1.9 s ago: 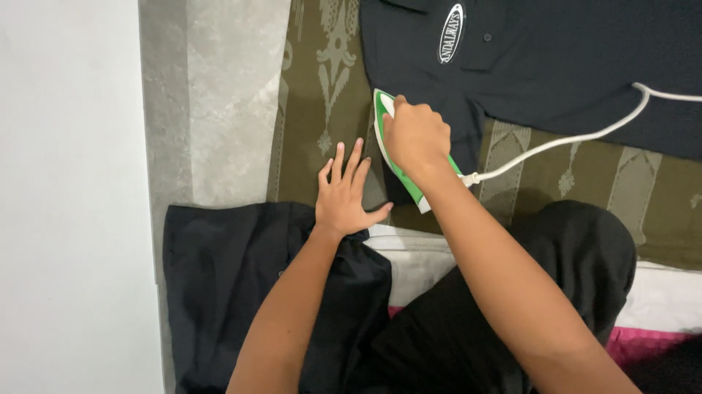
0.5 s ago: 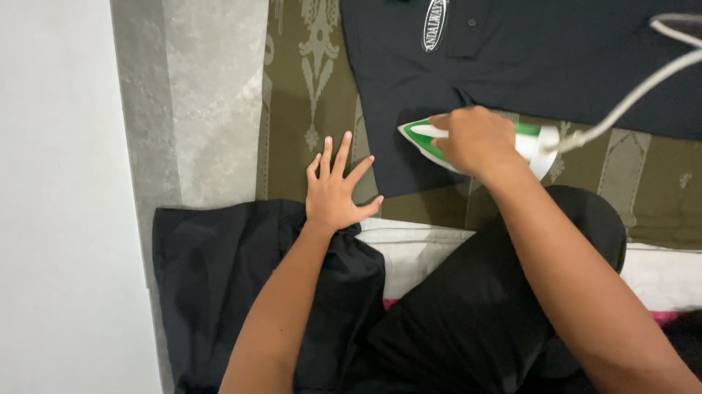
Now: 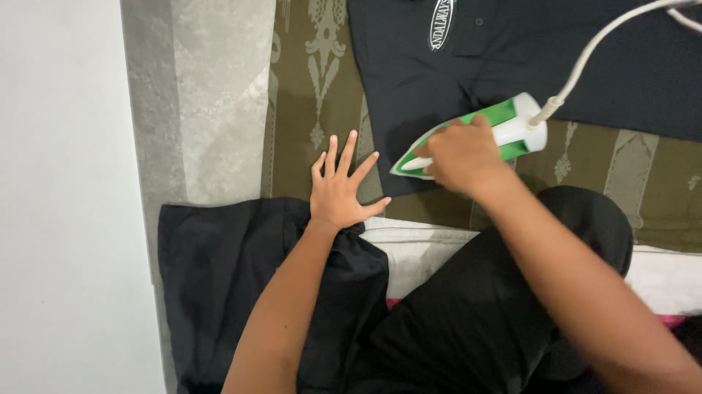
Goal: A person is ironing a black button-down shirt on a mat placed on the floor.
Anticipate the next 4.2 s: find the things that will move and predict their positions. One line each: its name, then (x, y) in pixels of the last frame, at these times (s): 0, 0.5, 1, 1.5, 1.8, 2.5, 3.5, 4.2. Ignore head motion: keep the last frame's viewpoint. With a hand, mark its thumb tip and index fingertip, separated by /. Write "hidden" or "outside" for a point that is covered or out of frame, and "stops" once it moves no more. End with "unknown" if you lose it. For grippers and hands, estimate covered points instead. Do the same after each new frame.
green and white corded iron: (474, 140) (468, 158) (471, 159) (460, 160) (461, 162) (430, 146) (451, 151) (455, 154)
left hand: (389, 198)/(377, 152) (393, 205)/(380, 151) (393, 205)/(380, 153) (391, 200)/(378, 155) (391, 178)/(373, 125) (381, 152)/(370, 83) (363, 112)/(367, 82) (365, 114)/(367, 79)
right hand: (427, 170)/(428, 159) (426, 187)/(424, 175) (424, 180)/(423, 171) (411, 168)/(414, 138) (428, 165)/(430, 153) (406, 116)/(419, 119) (447, 117)/(459, 129) (448, 121)/(463, 130)

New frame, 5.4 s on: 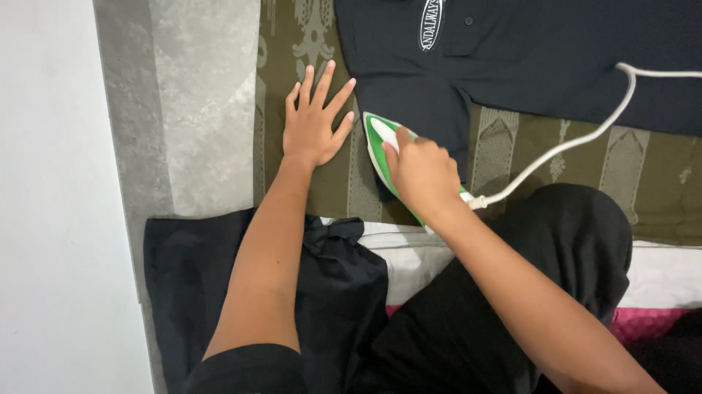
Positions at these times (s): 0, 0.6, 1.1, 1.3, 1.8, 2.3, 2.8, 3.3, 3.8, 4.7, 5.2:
green and white corded iron: (411, 169) (431, 165) (418, 160) (408, 142) (405, 141) (403, 146) (400, 146) (403, 155) (408, 156) (417, 152) (420, 158)
left hand: (351, 113)/(354, 80) (349, 113)/(353, 81) (349, 114)/(348, 77) (350, 112)/(344, 74) (341, 115)/(339, 76) (338, 112)/(340, 75) (337, 114)/(339, 75) (337, 114)/(339, 76) (337, 114)/(341, 76) (339, 113)/(341, 75) (341, 114)/(356, 82)
right hand: (388, 148)/(402, 139) (416, 139)/(429, 126) (399, 136)/(411, 125) (386, 118)/(400, 107) (380, 114)/(395, 102) (380, 120)/(396, 109) (377, 120)/(393, 111) (380, 130)/(395, 121) (386, 130)/(402, 120) (398, 126)/(412, 115) (396, 135)/(410, 123)

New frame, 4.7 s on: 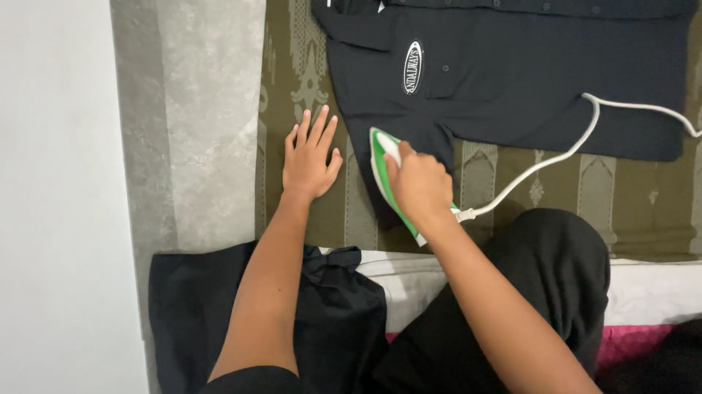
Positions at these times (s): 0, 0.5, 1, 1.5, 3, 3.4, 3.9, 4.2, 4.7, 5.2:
green and white corded iron: (407, 184) (410, 189) (437, 105) (412, 58) (395, 51) (394, 59) (394, 53) (404, 59) (402, 52) (400, 45)
left hand: (334, 151)/(335, 118) (336, 152)/(349, 124) stops
right hand: (388, 161)/(401, 151) (388, 170)/(400, 158) (405, 99)/(403, 89) (376, 48)/(373, 40) (357, 26)/(360, 28) (355, 42)/(355, 39) (350, 33)/(364, 37) (365, 68)/(362, 54) (361, 62)/(359, 48) (357, 50)/(360, 37)

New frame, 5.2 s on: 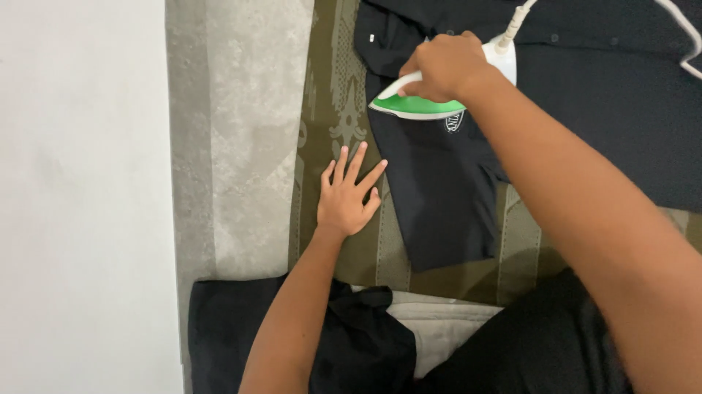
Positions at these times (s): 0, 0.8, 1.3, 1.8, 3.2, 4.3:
green and white corded iron: (445, 88) (451, 96) (449, 101) (438, 106) (526, 96) (554, 70)
right hand: (399, 93)/(403, 77) (411, 108)/(405, 99) (404, 111)/(402, 101) (396, 107)/(396, 96) (476, 89)/(488, 82) (512, 48)/(521, 33)

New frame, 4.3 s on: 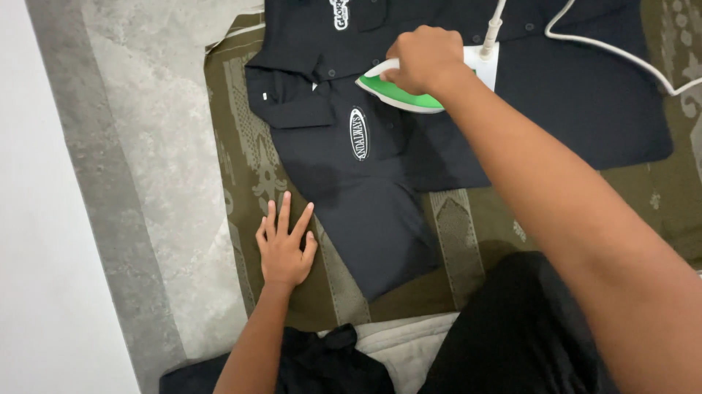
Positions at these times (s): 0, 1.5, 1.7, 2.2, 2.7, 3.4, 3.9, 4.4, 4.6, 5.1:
green and white corded iron: (429, 82) (390, 106) (382, 108) (438, 100) (473, 114) (516, 127) (507, 148) (653, 117) (612, 130) (631, 102)
right hand: (382, 75)/(389, 58) (342, 113)/(348, 96) (335, 112)/(341, 96) (392, 112)/(391, 92) (426, 133)/(429, 109) (467, 147)/(465, 128) (458, 166)/(470, 150) (598, 134)/(598, 109) (556, 152)/(560, 132) (572, 115)/(575, 91)

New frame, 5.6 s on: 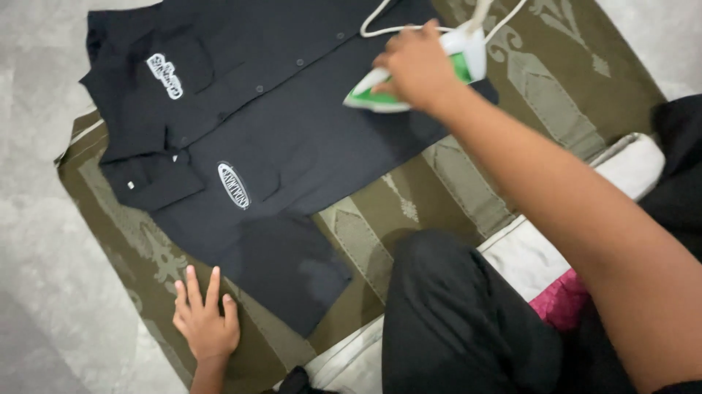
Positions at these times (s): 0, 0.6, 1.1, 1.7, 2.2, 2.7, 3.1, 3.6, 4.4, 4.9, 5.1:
green and white corded iron: (417, 77) (419, 80) (426, 110) (404, 133) (446, 108) (430, 111) (473, 80) (383, 140) (363, 100) (380, 85) (413, 81)
right hand: (373, 92)/(382, 67) (385, 113)/(381, 85) (397, 148)/(393, 124) (370, 167)/(365, 144) (407, 143)/(409, 117) (394, 147)/(393, 120) (436, 108)/(437, 78) (345, 179)/(343, 155) (307, 100)/(325, 85) (324, 85)/(345, 70) (356, 81)/(376, 63)

